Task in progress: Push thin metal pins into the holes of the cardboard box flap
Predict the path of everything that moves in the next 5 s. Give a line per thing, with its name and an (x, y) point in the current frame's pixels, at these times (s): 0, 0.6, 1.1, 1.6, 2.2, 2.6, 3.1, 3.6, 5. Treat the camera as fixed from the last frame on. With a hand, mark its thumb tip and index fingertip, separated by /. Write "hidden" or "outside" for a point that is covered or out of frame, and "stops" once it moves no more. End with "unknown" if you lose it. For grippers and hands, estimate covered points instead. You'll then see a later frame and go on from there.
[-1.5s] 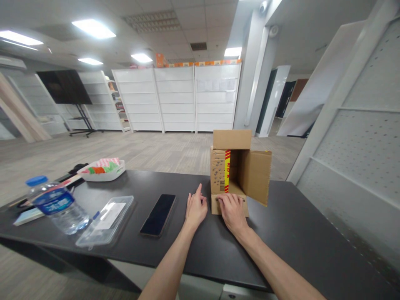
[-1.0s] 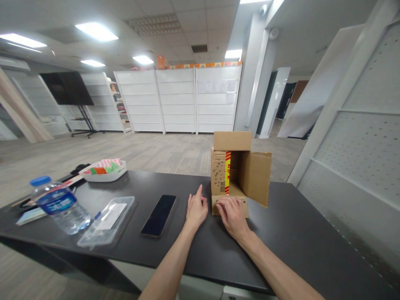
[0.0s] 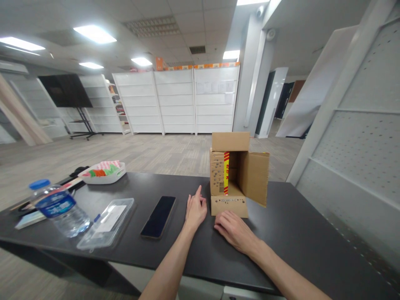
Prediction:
right hand: (216, 225)/(217, 228) (215, 231)/(215, 234) (214, 232)/(215, 235) (215, 232)/(214, 236) (214, 232)/(212, 233) (218, 220)/(215, 221) (219, 205)/(215, 198) (220, 206)/(216, 199) (222, 204)/(219, 203)

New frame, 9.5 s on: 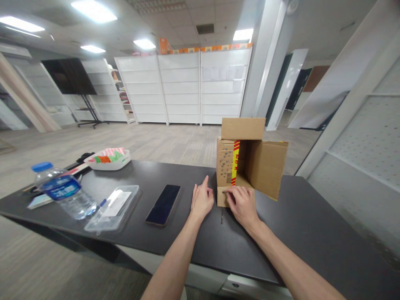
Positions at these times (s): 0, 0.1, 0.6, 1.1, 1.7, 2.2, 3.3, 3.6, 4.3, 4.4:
thin metal pin: hidden hidden hidden (225, 197) (235, 215) (232, 216) (224, 217) stops
right hand: (230, 194)/(226, 193) (229, 194)/(226, 193) (228, 193)/(226, 193) (229, 199)/(227, 198) (237, 213)/(235, 213) (236, 216)/(232, 216) (230, 222)/(224, 221) (229, 222)/(222, 221) (230, 223)/(224, 223) (230, 223)/(224, 224)

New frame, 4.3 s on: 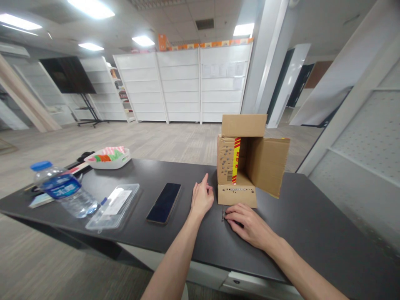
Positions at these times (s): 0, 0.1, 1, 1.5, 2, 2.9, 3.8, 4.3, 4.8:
right hand: (231, 221)/(224, 221) (231, 221)/(225, 222) (229, 221)/(219, 213) (229, 222)/(222, 215) (228, 222)/(223, 214) (230, 221)/(225, 217) (230, 222)/(222, 218) stops

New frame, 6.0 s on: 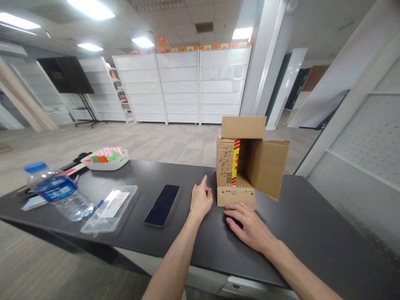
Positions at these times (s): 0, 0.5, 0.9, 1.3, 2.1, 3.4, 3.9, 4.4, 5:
thin metal pin: hidden hidden hidden hidden hidden (229, 194) (231, 195) (233, 206) (228, 217)
right hand: (229, 219)/(223, 215) (232, 196)/(229, 192) (231, 193)/(230, 192) (231, 193)/(231, 193) (232, 193)/(231, 193) (232, 196)/(232, 198) (235, 197)/(234, 200) (237, 208)/(235, 211) (233, 220)/(230, 224)

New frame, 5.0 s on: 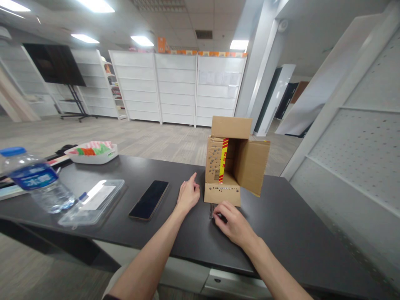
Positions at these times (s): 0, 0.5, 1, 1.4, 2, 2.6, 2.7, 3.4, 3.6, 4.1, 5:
right hand: (217, 214)/(214, 218) (218, 220)/(213, 222) (218, 220)/(213, 222) (216, 220)/(208, 216) (213, 219)/(206, 216) (212, 218)/(207, 215) (212, 218)/(207, 215) (215, 211)/(210, 206) (217, 204)/(214, 200) (216, 192)/(213, 185) (220, 192)/(217, 186)

